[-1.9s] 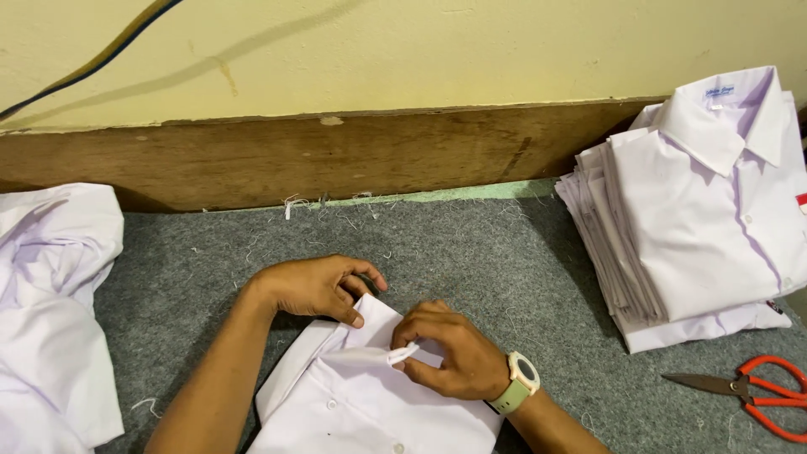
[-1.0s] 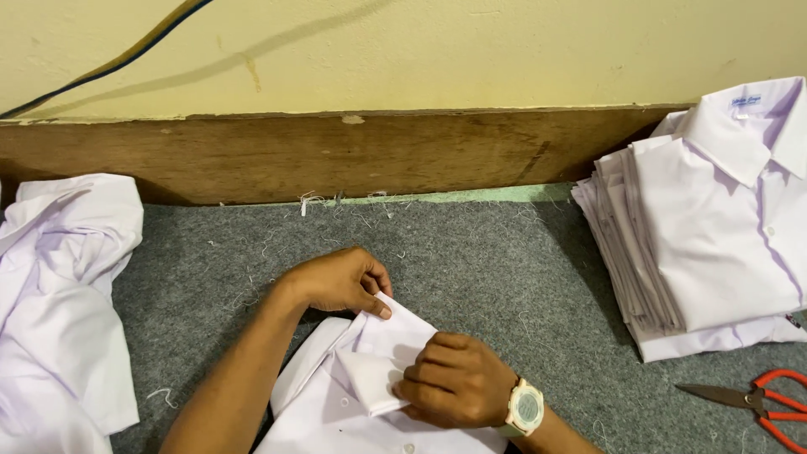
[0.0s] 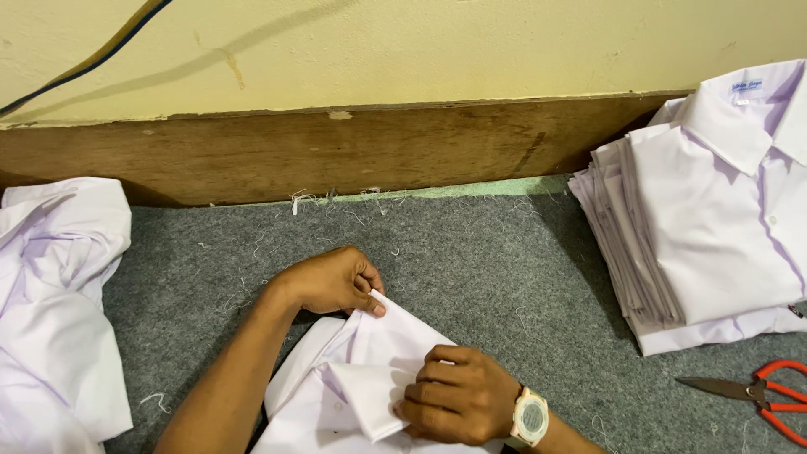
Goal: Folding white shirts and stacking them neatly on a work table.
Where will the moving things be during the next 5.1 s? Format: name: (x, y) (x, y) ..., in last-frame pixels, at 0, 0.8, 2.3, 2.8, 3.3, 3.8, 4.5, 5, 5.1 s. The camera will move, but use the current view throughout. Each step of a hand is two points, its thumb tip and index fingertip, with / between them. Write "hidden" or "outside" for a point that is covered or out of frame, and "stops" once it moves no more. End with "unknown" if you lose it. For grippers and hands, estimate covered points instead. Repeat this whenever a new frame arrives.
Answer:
white button-up shirt: (373, 406) (382, 401) (382, 435) (381, 448) (381, 438) stops
left hand: (382, 316)/(380, 309) (386, 295)/(385, 307) (282, 425)/(266, 445) (291, 432)/(267, 388) (368, 433)/(336, 373) (357, 429)/(314, 362) (344, 408)/(309, 362) (300, 446)/(260, 391) outside/(204, 434)
right hand: (400, 422)/(399, 406) (395, 310)/(399, 297) (407, 319)/(408, 301) (388, 332)/(394, 299) (341, 368)/(337, 314) (339, 369)/(334, 318) (321, 379)/(306, 334) (377, 334)/(365, 287) (452, 328)/(441, 299)

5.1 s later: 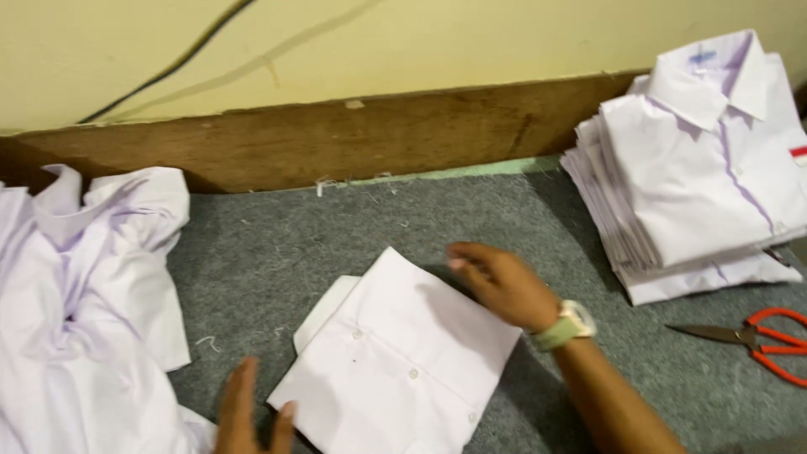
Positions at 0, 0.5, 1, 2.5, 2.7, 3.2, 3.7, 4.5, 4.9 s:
right hand: (451, 266)/(443, 250) (463, 331)/(455, 293) (394, 313)/(388, 267) (440, 273)/(441, 280) (433, 273)/(433, 272) (431, 269)/(433, 278) (432, 266)/(433, 278) (477, 286)/(482, 276) (503, 317)/(501, 311)

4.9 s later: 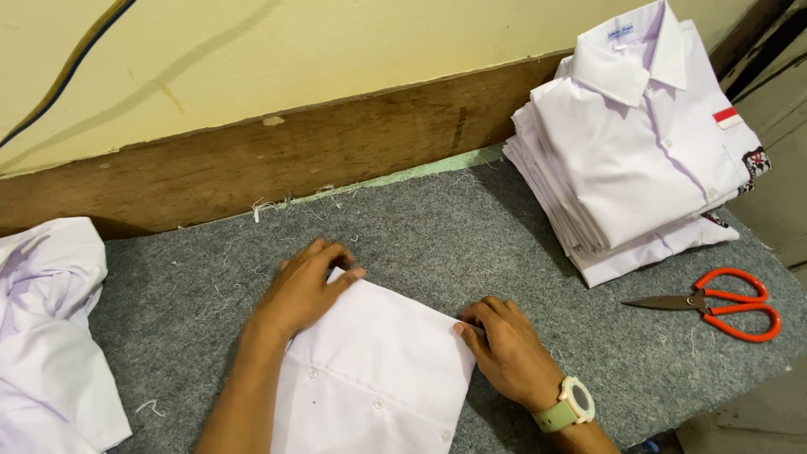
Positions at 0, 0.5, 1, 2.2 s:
left hand: (366, 272)/(356, 269) (403, 295)/(398, 299) (400, 289)/(386, 292) (343, 269)/(322, 287)
right hand: (459, 327)/(457, 320) (417, 307)/(423, 315) (422, 308)/(449, 330) (476, 320)/(487, 329)

